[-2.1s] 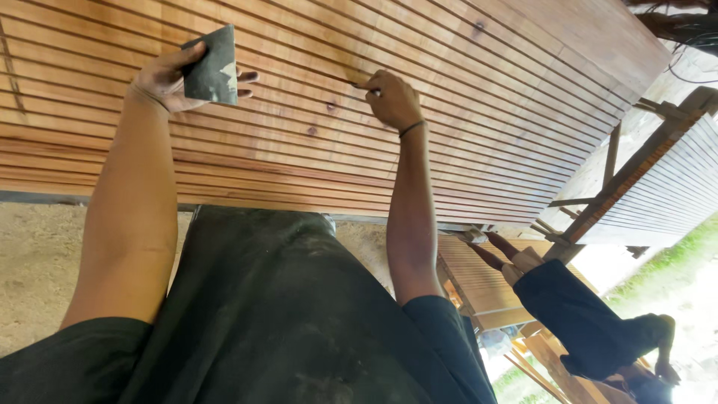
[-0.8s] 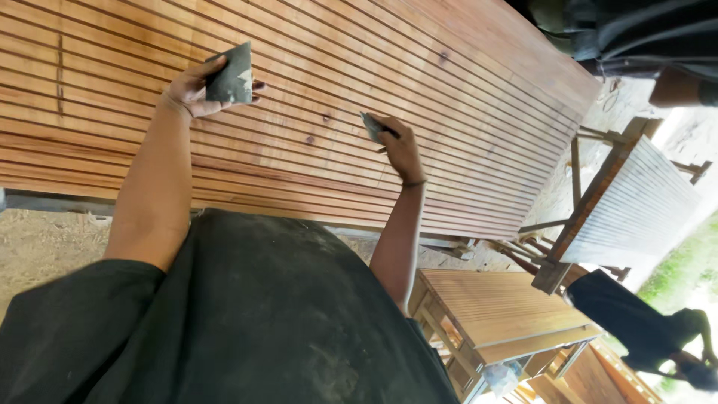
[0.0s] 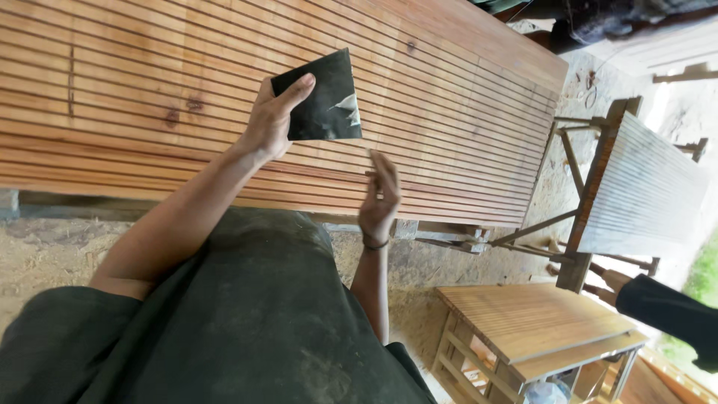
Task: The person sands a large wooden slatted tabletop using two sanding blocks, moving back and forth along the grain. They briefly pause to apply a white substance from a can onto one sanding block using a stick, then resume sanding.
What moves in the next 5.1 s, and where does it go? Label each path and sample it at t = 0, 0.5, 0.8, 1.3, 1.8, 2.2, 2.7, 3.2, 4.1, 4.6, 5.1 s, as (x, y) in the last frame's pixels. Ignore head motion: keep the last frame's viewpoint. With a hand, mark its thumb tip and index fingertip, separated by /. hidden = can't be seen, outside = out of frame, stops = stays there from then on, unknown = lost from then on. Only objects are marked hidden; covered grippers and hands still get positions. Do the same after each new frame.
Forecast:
dark metal scraper with a blob of putty: (321, 98) (327, 128) (320, 133) (310, 127) (226, 51) (223, 66) (224, 68) (223, 71) (223, 72) (225, 73) (225, 80)
dark metal scraper blade: (376, 174) (378, 181) (384, 181) (354, 172) (331, 137) (323, 125) (319, 107) (318, 98) (318, 103) (382, 77) (342, 82)
left hand: (313, 82)/(314, 90) (312, 113)/(324, 120) (317, 118)/(299, 145) (306, 113)/(295, 140) (213, 30)/(230, 34) (212, 53)/(230, 62) (215, 52)/(235, 57) (216, 53)/(236, 63) (215, 54)/(238, 66) (216, 54)/(235, 59) (217, 58)/(241, 67)
right hand: (378, 174)/(370, 150) (376, 185)/(367, 162) (380, 199)/(367, 176) (344, 181)/(332, 158) (341, 134)/(334, 121) (335, 124)/(328, 120) (330, 106)/(324, 105) (330, 89)/(322, 93) (328, 99)/(324, 97) (392, 74)/(388, 68) (342, 85)/(337, 73)

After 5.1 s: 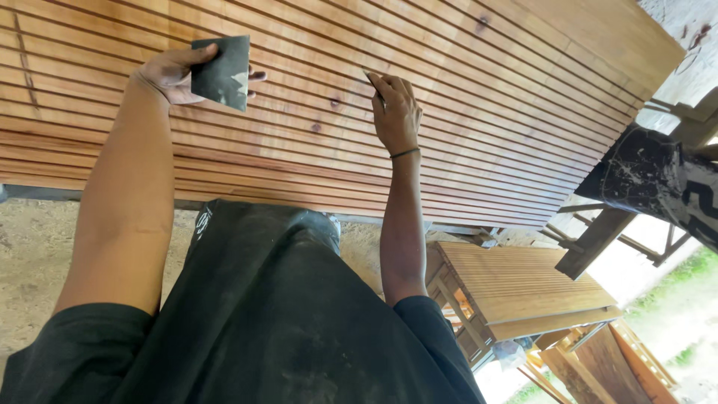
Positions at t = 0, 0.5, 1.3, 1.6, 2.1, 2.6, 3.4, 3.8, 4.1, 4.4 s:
dark metal scraper with a blob of putty: (222, 72) (222, 70) (222, 69) (222, 67) (223, 66) (316, 114) (342, 221) (342, 248) (327, 208) (225, 64)
dark metal scraper blade: (376, 85) (372, 75) (377, 65) (373, 62) (368, 74) (360, 169) (421, 283) (416, 280) (390, 242) (361, 162)
left hand: (210, 47)/(245, 48) (214, 51)/(248, 58) (211, 37)/(244, 43) (213, 42)/(245, 47) (211, 43)/(240, 41) (301, 96)/(316, 94) (336, 214)/(322, 225) (342, 249)/(341, 246) (319, 201)/(323, 205) (197, 41)/(220, 31)
right hand: (375, 90)/(371, 73) (364, 91)/(365, 68) (380, 66)/(372, 60) (375, 68)/(367, 60) (369, 72)/(360, 66) (367, 181)/(363, 155) (414, 289)/(404, 288) (401, 290)/(393, 296) (383, 260)/(370, 253) (365, 163)/(357, 141)

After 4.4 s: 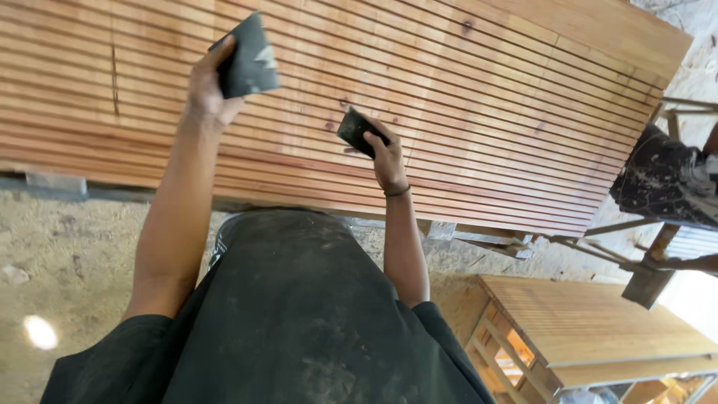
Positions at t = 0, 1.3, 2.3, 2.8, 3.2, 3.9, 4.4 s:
dark metal scraper with a blob of putty: (247, 59) (224, 69) (225, 70) (225, 73) (225, 72) (237, 69) (314, 80)
dark metal scraper blade: (360, 132) (334, 83) (353, 82) (348, 89) (353, 81) (385, 91) (357, 94)
left hand: (226, 40)/(243, 36) (211, 52)/(233, 52) (213, 54)/(239, 57) (212, 57)/(241, 67) (212, 57)/(240, 67) (223, 55)/(248, 60) (298, 60)/(306, 63)
right hand: (363, 133)/(355, 114) (348, 79)/(345, 75) (366, 78)/(362, 77) (359, 90)/(358, 84) (365, 78)/(360, 74) (396, 95)/(397, 82) (355, 107)/(345, 83)

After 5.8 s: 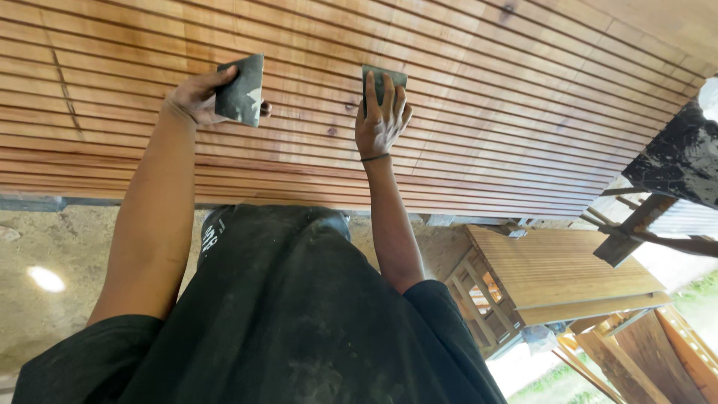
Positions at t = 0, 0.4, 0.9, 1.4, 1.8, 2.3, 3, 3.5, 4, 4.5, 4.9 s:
dark metal scraper with a blob of putty: (240, 90) (241, 92) (242, 92) (250, 95) (280, 115) (335, 195) (310, 273) (254, 98) (228, 72) (228, 83) (229, 85)
dark metal scraper blade: (384, 88) (383, 88) (387, 68) (368, 86) (353, 130) (382, 266) (378, 322) (380, 193) (400, 72) (386, 77) (384, 74)
left hand: (231, 70)/(255, 77) (231, 73)/(255, 77) (231, 68)/(259, 69) (237, 72)/(261, 75) (262, 103)/(283, 91) (315, 184)/(325, 167) (302, 273)/(295, 273) (226, 93)/(242, 77) (206, 64)/(233, 61) (212, 73)/(239, 69) (209, 70)/(236, 63)
right hand: (364, 101)/(371, 74) (368, 99)/(370, 72) (400, 70)/(387, 66) (355, 87)/(361, 72) (353, 139)/(347, 115) (385, 263)/(379, 254) (372, 323)/(355, 332) (382, 197)/(367, 184) (395, 81)/(390, 63) (378, 92)/(377, 67) (378, 85)/(378, 59)

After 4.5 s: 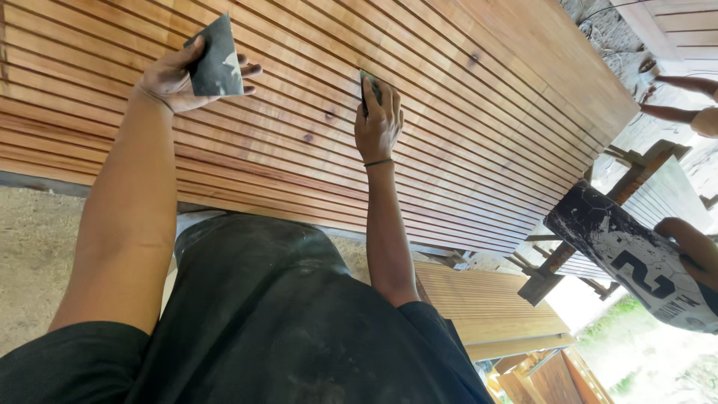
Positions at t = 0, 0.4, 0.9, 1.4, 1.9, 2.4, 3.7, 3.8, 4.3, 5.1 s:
dark metal scraper with a blob of putty: (215, 61) (216, 63) (216, 62) (217, 64) (215, 65) (219, 67) (291, 118) (291, 124) (254, 72) (188, 58)
dark metal scraper blade: (372, 91) (370, 89) (377, 72) (381, 80) (379, 72) (405, 89) (374, 178) (362, 175) (333, 153) (349, 85)
left hand: (200, 46)/(230, 50) (198, 42)/(228, 44) (196, 46)/(230, 49) (199, 44)/(232, 49) (196, 44)/(229, 50) (201, 48)/(233, 51) (287, 101)/(290, 113) (290, 104)/(292, 114) (239, 54)/(243, 47) (166, 38)/(192, 46)
right hand: (363, 104)/(366, 80) (363, 97)/(366, 74) (384, 75)/(376, 72) (381, 84)/(374, 78) (388, 67)/(378, 64) (406, 89)/(400, 79) (366, 190)/(352, 174) (358, 189)/(342, 176) (345, 167)/(326, 154) (368, 90)/(360, 77)

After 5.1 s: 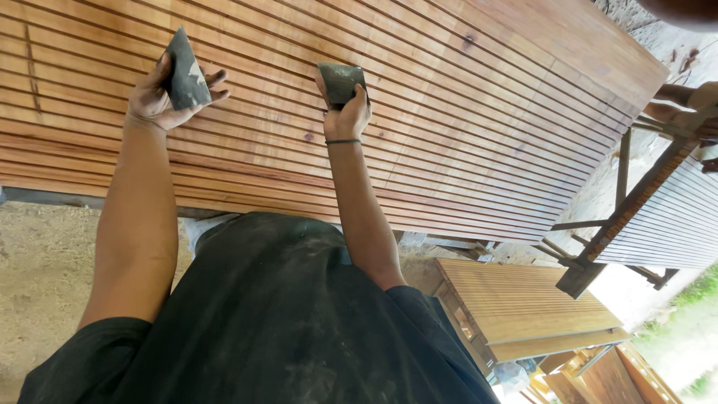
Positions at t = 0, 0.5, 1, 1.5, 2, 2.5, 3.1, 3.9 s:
dark metal scraper with a blob of putty: (185, 74) (188, 77) (187, 77) (188, 78) (189, 81) (189, 80) (192, 73) (279, 229)
dark metal scraper blade: (342, 84) (337, 96) (342, 78) (347, 91) (343, 80) (337, 75) (328, 85) (343, 272)
left hand: (164, 59)/(187, 62) (164, 59)/(186, 51) (168, 64)/(189, 67) (167, 60)/(191, 65) (165, 62)/(192, 61) (172, 63)/(195, 70) (166, 58)/(195, 50) (258, 224)/(275, 209)
right hand: (361, 86)/(352, 76) (350, 92)/(345, 77) (358, 83)/(351, 75) (362, 96)/(356, 86) (359, 80)/(351, 70) (357, 77)/(348, 71) (342, 98)/(334, 80) (341, 284)/(335, 277)

